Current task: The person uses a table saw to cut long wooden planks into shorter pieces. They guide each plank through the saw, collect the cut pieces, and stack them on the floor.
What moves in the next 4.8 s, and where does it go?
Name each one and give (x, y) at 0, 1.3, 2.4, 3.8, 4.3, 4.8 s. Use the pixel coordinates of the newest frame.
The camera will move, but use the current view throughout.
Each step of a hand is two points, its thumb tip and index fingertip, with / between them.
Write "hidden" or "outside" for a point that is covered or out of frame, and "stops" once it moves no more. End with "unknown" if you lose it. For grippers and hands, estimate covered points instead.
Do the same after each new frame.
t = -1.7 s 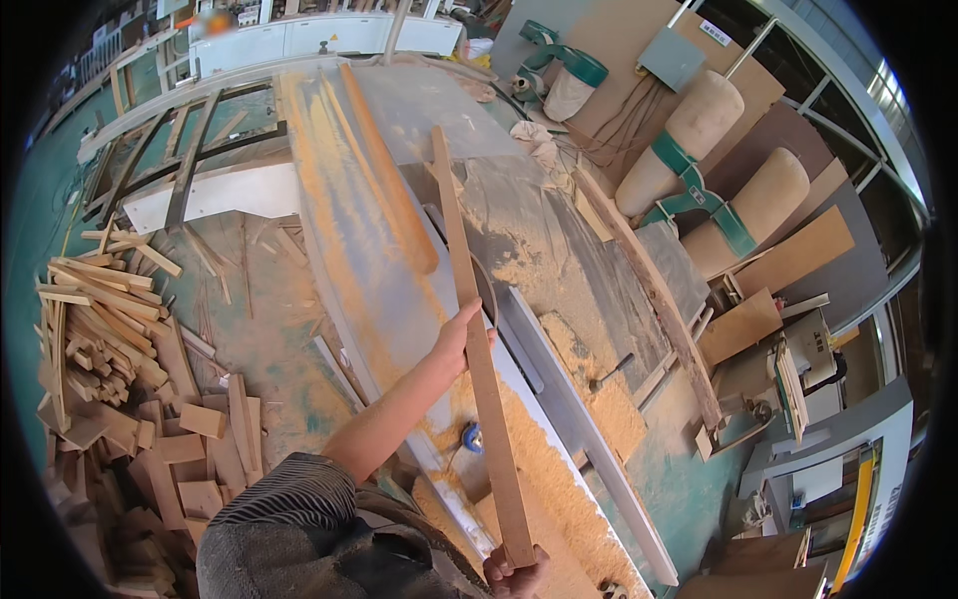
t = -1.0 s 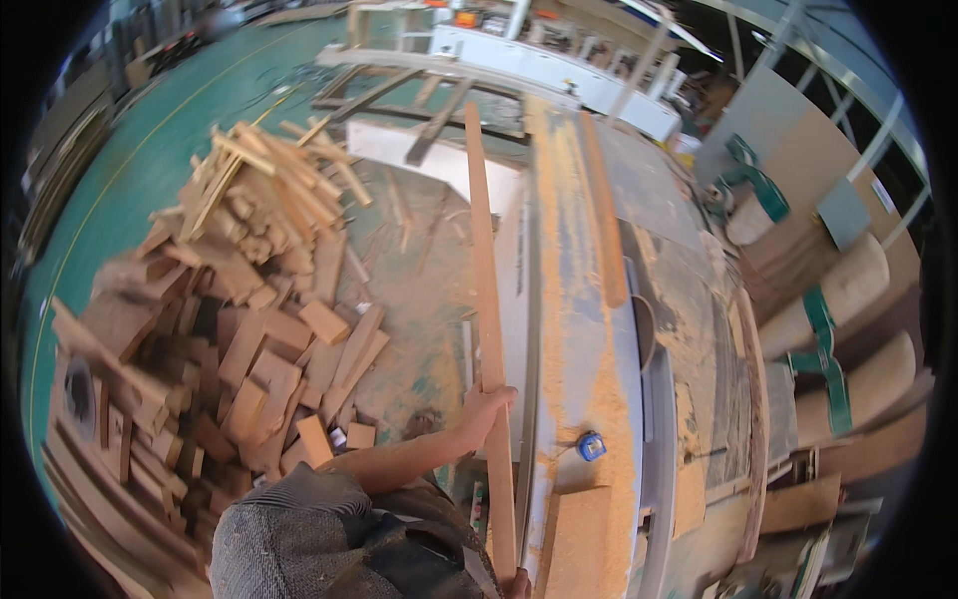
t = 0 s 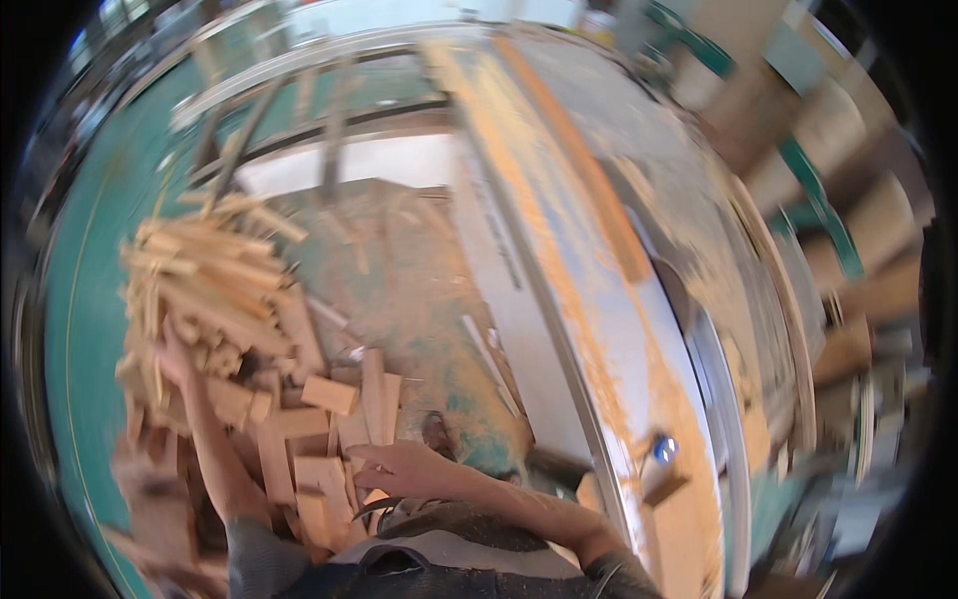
long squared wooden batten: (581, 157) (567, 160) (542, 191) (378, 256) (377, 294) (397, 295)
blue tape measure: (662, 448) (662, 448) (662, 448) (567, 368) (444, 293) (457, 300)
left hand: (165, 326)/(156, 334) (555, 177)/(536, 175) (524, 221)/(544, 231) (357, 295)/(375, 317) (352, 365)/(375, 386) (369, 373)/(392, 388)
right hand: (365, 479)/(357, 455) (611, 492)/(589, 479) (663, 476)/(683, 481) (589, 356)/(563, 348) (456, 263)/(440, 272) (455, 304)/(453, 288)

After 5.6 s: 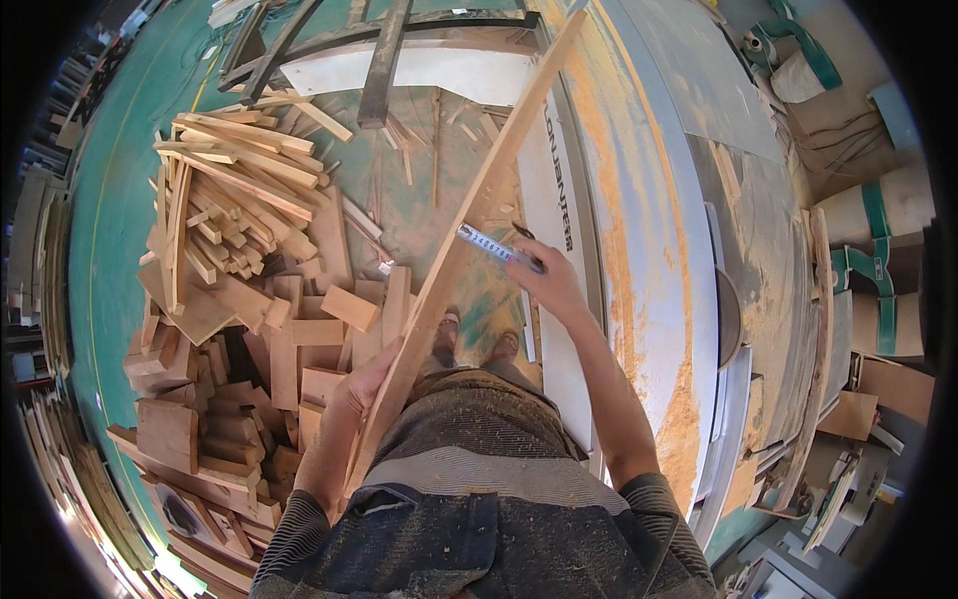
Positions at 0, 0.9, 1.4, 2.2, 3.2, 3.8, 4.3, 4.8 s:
long squared wooden batten: (449, 262) (455, 250) (344, 222) (163, 176) hidden hidden hidden hidden
blue tape measure: (528, 264) (552, 311) (559, 297) (520, 339) (610, 547) (602, 592) (435, 549) (444, 591)
left hand: (403, 336)/(424, 361) (421, 355)/(412, 339) (352, 369)/(346, 345) (369, 246)/(359, 231) (494, 352)/(487, 349) (554, 495)/(563, 481) (566, 551)/(582, 542) (545, 589)/(558, 585)
right hand: (513, 267)/(518, 254) (558, 292)/(548, 287) (573, 274)/(563, 269) (527, 321)/(522, 311) (626, 547)/(625, 540) (607, 592)/(609, 586) (445, 548)/(440, 537) (428, 554)/(420, 541)

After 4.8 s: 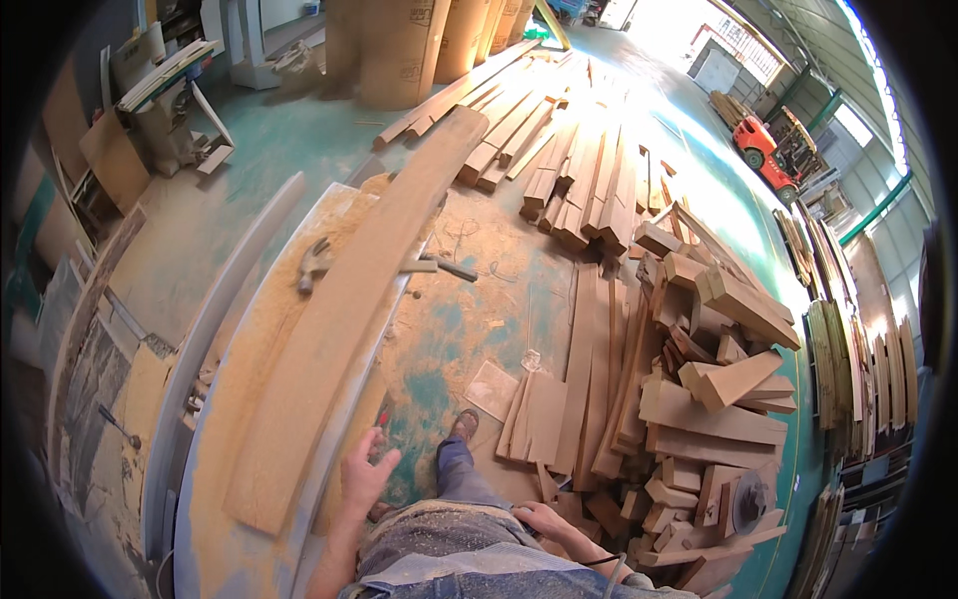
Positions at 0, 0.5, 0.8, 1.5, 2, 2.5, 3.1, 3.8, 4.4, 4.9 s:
blue tape measure: (527, 465) (552, 387) (451, 314) (121, 368) (102, 382) stops
wide wooden plank: (352, 299) (352, 299) (352, 299) (352, 299) (352, 299) (400, 267) (383, 273) (379, 288) (393, 276) (429, 202)
long metal sliding saw table: (239, 502) (239, 502) (239, 502) (239, 502) (239, 502) (239, 502) (239, 502) (257, 438) (282, 403) (314, 419)
left hand: (394, 454)/(378, 433) (429, 342)/(419, 337) (438, 285)/(455, 295) (128, 352)/(114, 365) (222, 296)/(197, 287) (407, 271)/(379, 239) (402, 263)/(375, 234) (422, 231)/(398, 204) (411, 233)/(399, 216) (434, 197)/(415, 179)
right hand: (514, 511)/(516, 511) (545, 372)/(542, 376) (475, 308)/(466, 285) (451, 241)/(451, 241) (441, 275)/(451, 268) (425, 282)/(411, 282) (415, 283)/(428, 291) (431, 245)/(448, 255) (447, 226)/(450, 231) (486, 140)/(483, 149)

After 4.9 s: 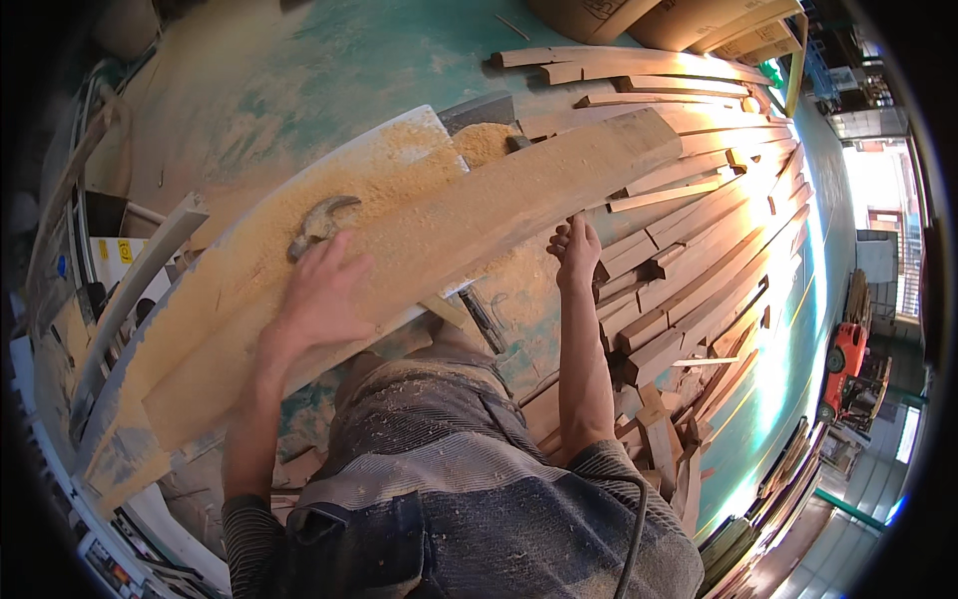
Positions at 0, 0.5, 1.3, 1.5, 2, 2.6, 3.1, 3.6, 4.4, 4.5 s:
wide wooden plank: (419, 255) (468, 204) (392, 252) (342, 284) (238, 352) (121, 425) (110, 438) stops
left hand: (364, 323)/(366, 261) (410, 259)/(418, 195) (464, 287)/(482, 222) (403, 334)/(422, 266) (212, 413)/(203, 370) (239, 470)/(217, 467) (194, 416)/(182, 413) (195, 308)/(177, 299) (431, 276)/(410, 246) (443, 279)/(422, 249)
right hand: (579, 215)/(566, 221) (656, 171)/(637, 170) (680, 136)/(677, 137) (672, 160)/(670, 154) (576, 180)/(574, 169) (150, 378)/(154, 357) (337, 313)/(327, 303) (482, 357)/(481, 349) (515, 374)/(516, 370) (514, 373)/(514, 368)

